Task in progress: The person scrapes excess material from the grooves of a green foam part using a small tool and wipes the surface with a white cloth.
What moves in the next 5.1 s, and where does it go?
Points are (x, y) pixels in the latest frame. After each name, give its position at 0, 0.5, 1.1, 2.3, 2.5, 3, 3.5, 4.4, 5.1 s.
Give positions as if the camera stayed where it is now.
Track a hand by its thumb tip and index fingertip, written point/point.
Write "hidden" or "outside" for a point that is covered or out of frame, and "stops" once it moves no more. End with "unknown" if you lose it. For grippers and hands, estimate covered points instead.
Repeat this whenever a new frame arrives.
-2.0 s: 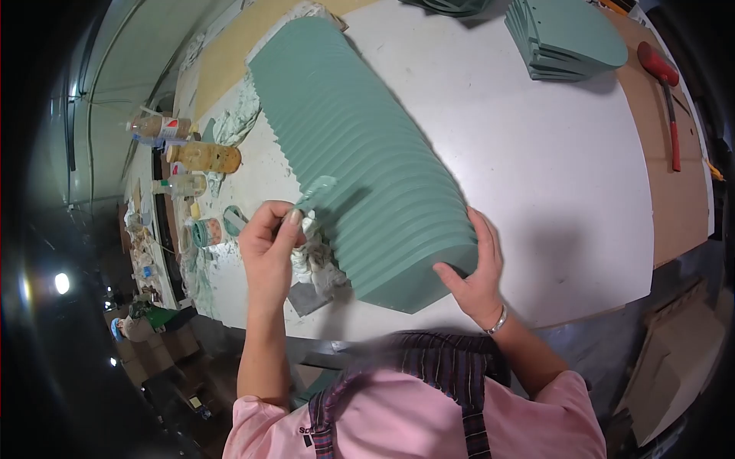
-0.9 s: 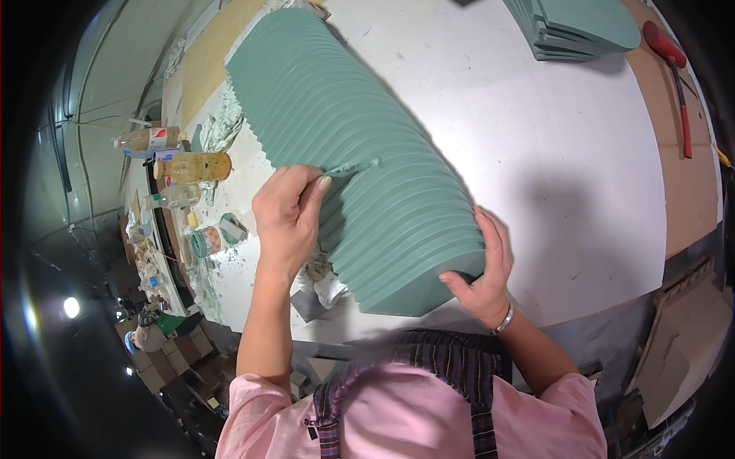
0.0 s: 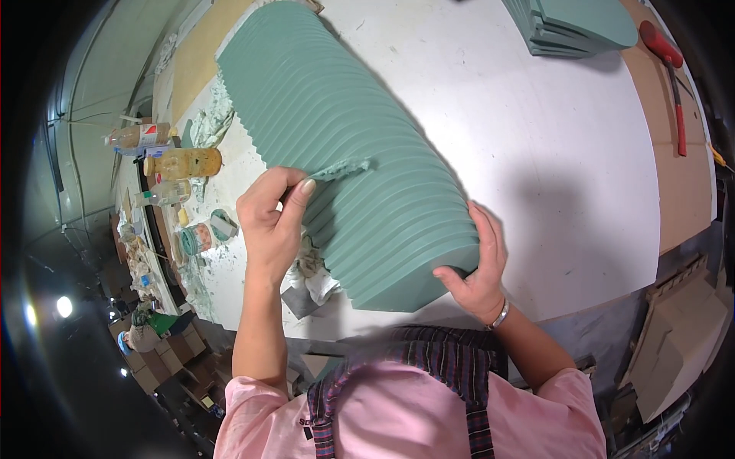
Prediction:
thin putty-coated scraper blade: (335, 172) (369, 209) (371, 204) (386, 202) (385, 197) (400, 195) (397, 203) (362, 200) (312, 179)
left hand: (310, 182)/(303, 189) (346, 214)/(332, 217) (348, 209)/(335, 210) (354, 209)/(361, 199) (342, 213)/(349, 196) (365, 208)/(375, 197) (366, 218)/(374, 206) (323, 219)/(330, 209) (280, 197)/(282, 186)

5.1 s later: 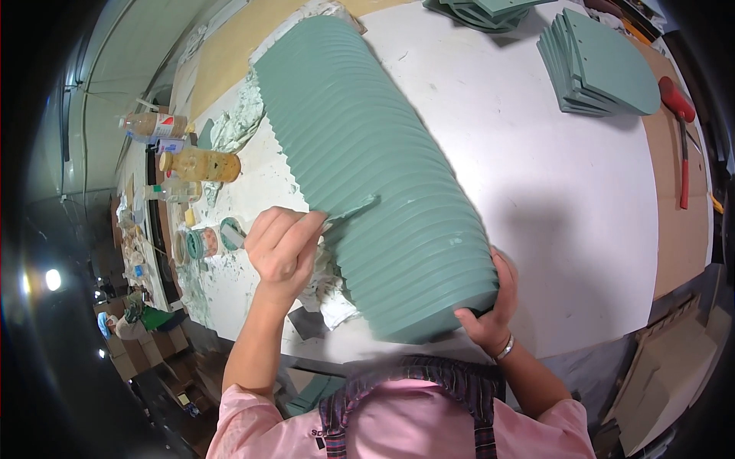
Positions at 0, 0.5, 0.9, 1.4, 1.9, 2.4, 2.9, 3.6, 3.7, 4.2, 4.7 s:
long stack of green arched panels: (373, 184) (373, 181) (374, 182) (375, 182) (375, 180) (367, 176) (372, 163) (378, 159) (379, 157) (374, 160) (373, 158)
thin putty-coated scraper blade: (347, 210) (355, 197) (355, 194) (357, 189) (358, 188) (357, 191) (313, 186) (301, 121) (306, 112) (309, 106) (311, 107)
left hand: (310, 223)/(317, 214) (322, 211)/(328, 200) (325, 204)/(327, 197) (329, 196)/(327, 189) (332, 194)/(329, 189) (325, 205)/(327, 194) (292, 202)/(293, 204) (281, 132)/(281, 135) (286, 121)/(285, 122) (293, 115)/(288, 113) (293, 118)/(288, 114)
right hand: (450, 308)/(496, 255) (449, 312)/(498, 256) (448, 313)/(498, 256) (450, 313)/(499, 256) (450, 313)/(499, 256) (451, 315)/(500, 257) (462, 314)/(505, 259) (465, 316)/(510, 263) (464, 317)/(511, 263) (459, 322)/(509, 266) (460, 322)/(506, 267)

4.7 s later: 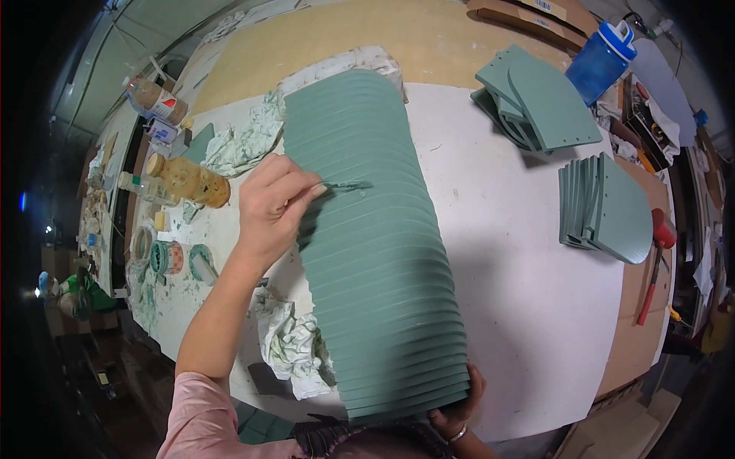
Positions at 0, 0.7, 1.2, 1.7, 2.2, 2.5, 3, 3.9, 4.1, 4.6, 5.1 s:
long stack of green arched panels: (372, 239) (371, 240) (372, 241) (371, 241) (373, 243) (375, 244) (376, 249) (379, 257) (380, 255) (390, 269) (388, 265)
thin putty-coated scraper blade: (341, 185) (338, 175) (332, 194) (340, 195) (343, 194) (353, 186) (177, 253) hidden hidden hidden hidden
small white sponge block: (203, 266) (203, 266) (203, 266) (203, 266) (203, 266) (203, 266) (203, 266) (198, 267) (199, 256) (444, 193) (453, 195)
left hand: (318, 189)/(314, 183) (318, 180)/(313, 177) (308, 195)/(301, 189) (309, 200)/(310, 192) (315, 198)/(319, 191) (314, 192)/(320, 185) (177, 266)/(174, 265) (208, 268)/(199, 267) (202, 257)/(194, 249) (392, 185)/(428, 170) (404, 172)/(434, 164)
right hand: (424, 410)/(473, 368) (424, 412)/(473, 369) (418, 410)/(473, 370) (419, 410)/(473, 369) (420, 411)/(473, 369) (423, 413)/(473, 367) (434, 403)/(482, 361) (435, 400)/(481, 360) (437, 401)/(481, 360) (447, 268)/(451, 226) (432, 235)/(428, 201)

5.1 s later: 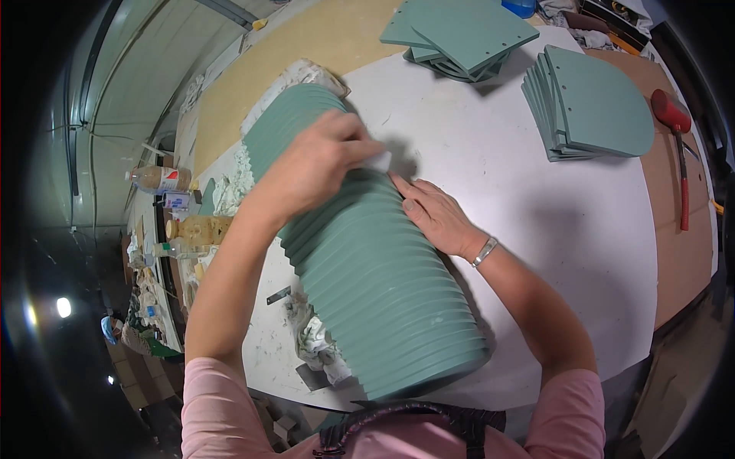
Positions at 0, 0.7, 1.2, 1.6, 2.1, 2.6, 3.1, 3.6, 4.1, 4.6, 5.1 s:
long stack of green arched panels: (358, 243) (362, 246) (362, 246) (363, 246) (368, 247) (366, 250) (369, 253) (371, 261) (380, 266) (375, 263) (372, 267)
small white sponge block: (378, 161) (385, 161) (371, 155) (344, 168) (283, 184) (316, 181) (388, 201) (394, 199) (353, 184) (392, 191) (350, 183)
left hand: (342, 158)/(365, 140) (365, 159)/(382, 146) (352, 152)/(363, 132) (331, 175)/(353, 154) (270, 192)/(292, 169) (299, 197)/(318, 168) (370, 206)/(402, 193) (364, 198)/(394, 185) (340, 198)/(364, 172) (374, 202)/(401, 184) (338, 196)/(364, 174)
right hand: (404, 202)/(396, 172) (407, 204)/(389, 178) (408, 203)/(391, 178) (409, 202)/(391, 179) (412, 195)/(400, 170) (410, 199)/(400, 183) (417, 200)/(403, 188) (433, 218)/(422, 191) (437, 360)/(445, 257) (422, 328)/(432, 242) (428, 339)/(440, 251)

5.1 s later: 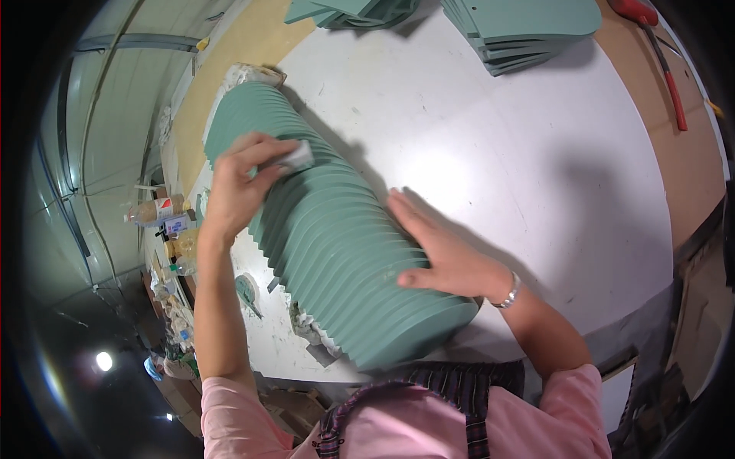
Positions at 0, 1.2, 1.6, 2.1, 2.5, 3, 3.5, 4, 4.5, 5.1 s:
long stack of green arched panels: (324, 229) (327, 234) (329, 237) (330, 238) (330, 236) (322, 227) (324, 220) (316, 213) stops
small white sponge block: (297, 157) (395, 237) (354, 229) (300, 223) (398, 218) (374, 222) (264, 175) (268, 135) (292, 133) (248, 119)
left hand: (280, 172)/(296, 145) (362, 246)/(389, 230) (331, 243)/(351, 220) (288, 242)/(290, 215) (357, 232)/(381, 209) (338, 236)/(359, 214) (249, 196)/(254, 173) (258, 156)/(267, 131) (266, 159)/(278, 128) (237, 131)/(249, 108)
right hand: (393, 292)/(399, 199) (408, 340)/(432, 257) (406, 342)/(430, 259) (404, 344)/(430, 259) (406, 343)/(430, 259) (407, 345)/(430, 260) (414, 343)/(435, 260) (412, 350)/(435, 269) (409, 351)/(430, 270) (420, 327)/(435, 277)

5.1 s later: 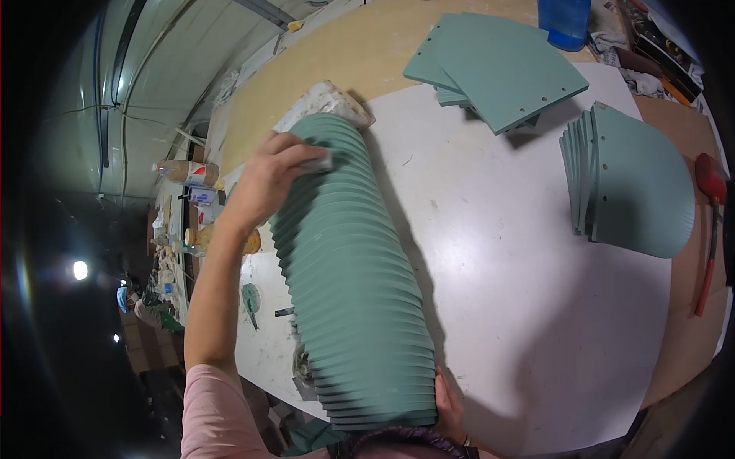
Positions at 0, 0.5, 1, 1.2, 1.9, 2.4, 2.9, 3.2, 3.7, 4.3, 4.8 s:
long stack of green arched panels: (347, 273) (344, 272) (351, 267) (348, 265) (354, 267) (356, 264) (356, 265) (356, 265) (365, 264) (377, 265) (390, 263)
small white sponge block: (319, 162) (309, 160) (351, 154) (325, 126) (345, 168) (318, 157) (335, 123) (261, 167) (255, 208) (263, 243) (249, 308)
left hand: (302, 169)/(324, 151) (296, 173)/(321, 154) (323, 160)/(347, 145) (317, 142)/(334, 124) (319, 178)/(342, 155) (305, 169)/(319, 148) (329, 135)/(332, 116) (266, 173)/(260, 158) (257, 211)/(251, 198) (268, 251)/(262, 235) (255, 310)/(246, 303)
right hand: (407, 406)/(437, 374) (415, 399)/(436, 376) (413, 404)/(438, 376) (414, 402)/(438, 375) (421, 399)/(439, 375) (421, 401)/(443, 371) unknown

